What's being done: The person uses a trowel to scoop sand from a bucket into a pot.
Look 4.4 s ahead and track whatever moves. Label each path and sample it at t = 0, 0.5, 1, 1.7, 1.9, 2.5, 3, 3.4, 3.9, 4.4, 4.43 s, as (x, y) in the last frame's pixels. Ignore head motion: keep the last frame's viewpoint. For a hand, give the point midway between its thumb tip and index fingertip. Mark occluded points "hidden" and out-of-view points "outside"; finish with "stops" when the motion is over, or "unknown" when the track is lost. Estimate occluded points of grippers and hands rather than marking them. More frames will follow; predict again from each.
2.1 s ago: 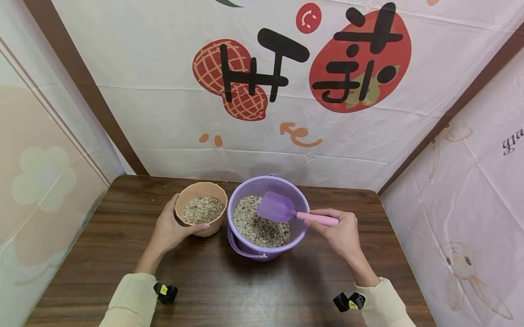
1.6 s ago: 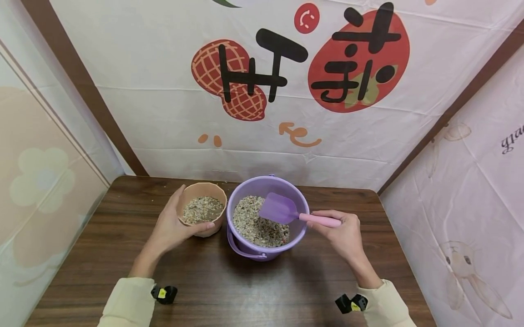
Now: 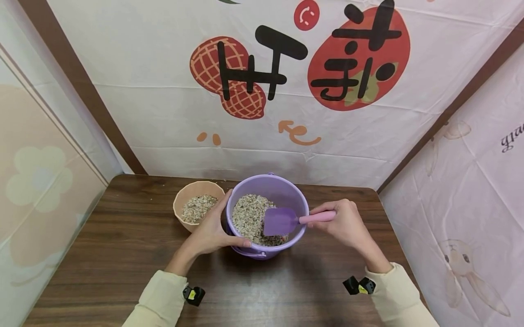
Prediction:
purple trowel with pink handle: (292, 221) (285, 227) (277, 228) (271, 219) (269, 217) (266, 213) (268, 208) (275, 206) (284, 206) stops
right hand: (295, 220) (286, 223) (276, 223) (273, 217) (269, 214) (270, 212) (274, 211) (283, 210) (294, 210) stops

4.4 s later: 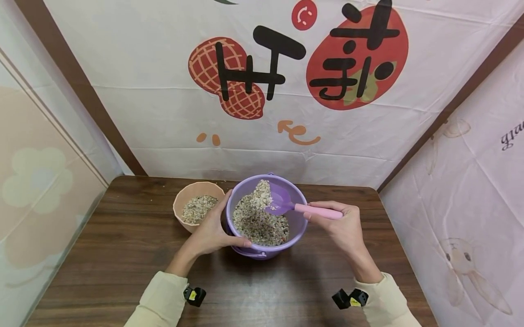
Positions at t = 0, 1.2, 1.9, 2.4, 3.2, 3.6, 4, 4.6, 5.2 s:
purple trowel with pink handle: (287, 204) (285, 207) (284, 207) (270, 197) (233, 181) (227, 182) stops
left hand: (231, 213) (194, 204) (179, 207) (179, 205) unknown
right hand: (297, 209) (295, 210) (293, 212) (279, 201) (238, 181) (232, 181) (229, 183) (231, 182) (226, 180)

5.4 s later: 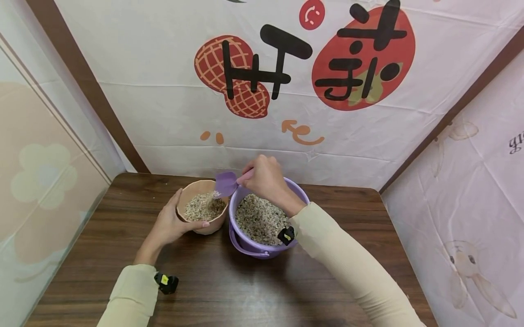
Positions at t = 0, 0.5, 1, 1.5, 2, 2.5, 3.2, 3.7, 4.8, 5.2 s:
purple trowel with pink handle: (233, 183) (233, 184) (252, 187) (279, 195) (291, 208) (289, 213) (288, 217) (291, 220) (287, 218) (282, 215)
right hand: (229, 178) (230, 180) (256, 187) (286, 197) (299, 214) (297, 218) (295, 221) (298, 223) (285, 215) (281, 211)

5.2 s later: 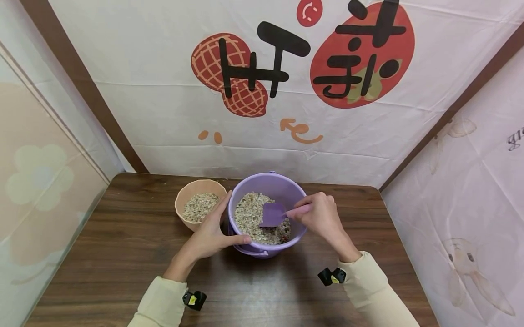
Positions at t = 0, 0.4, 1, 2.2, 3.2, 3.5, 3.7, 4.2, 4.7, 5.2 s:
purple trowel with pink handle: (281, 214) (278, 209) (275, 208) (274, 206) (288, 207) (288, 207) (287, 209) (282, 207) (263, 195) (241, 193)
right hand: (279, 210) (278, 207) (275, 208) (281, 211) (296, 213) (296, 215) (295, 216) (291, 213) (271, 199) (245, 193)

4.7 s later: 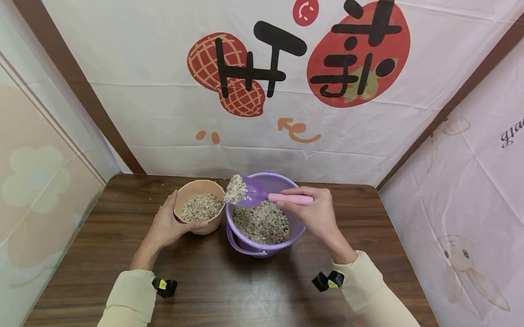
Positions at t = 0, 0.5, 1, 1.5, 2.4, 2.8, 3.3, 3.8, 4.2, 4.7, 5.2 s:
purple trowel with pink handle: (260, 194) (239, 193) (225, 196) (222, 198) (226, 195) (242, 189) (271, 192) (282, 205) (283, 210) stops
right hand: (269, 199) (243, 192) (223, 195) (220, 195) (225, 195) (247, 191) (278, 196) (290, 210) (290, 213) stops

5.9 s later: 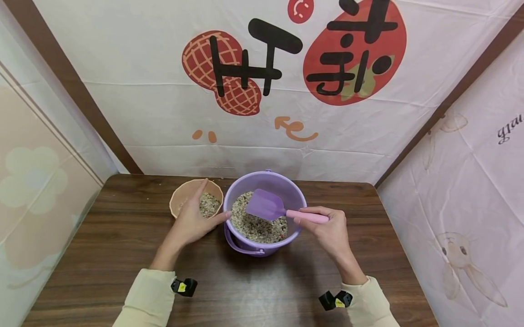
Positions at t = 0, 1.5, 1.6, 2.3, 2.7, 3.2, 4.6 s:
purple trowel with pink handle: (279, 210) (292, 207) (293, 208) (278, 216) (270, 211) (266, 211) (283, 209)
left hand: (208, 195) (228, 211) stops
right hand: (286, 214) (297, 209) (295, 209) (275, 211) (272, 206) (264, 208) (291, 213)

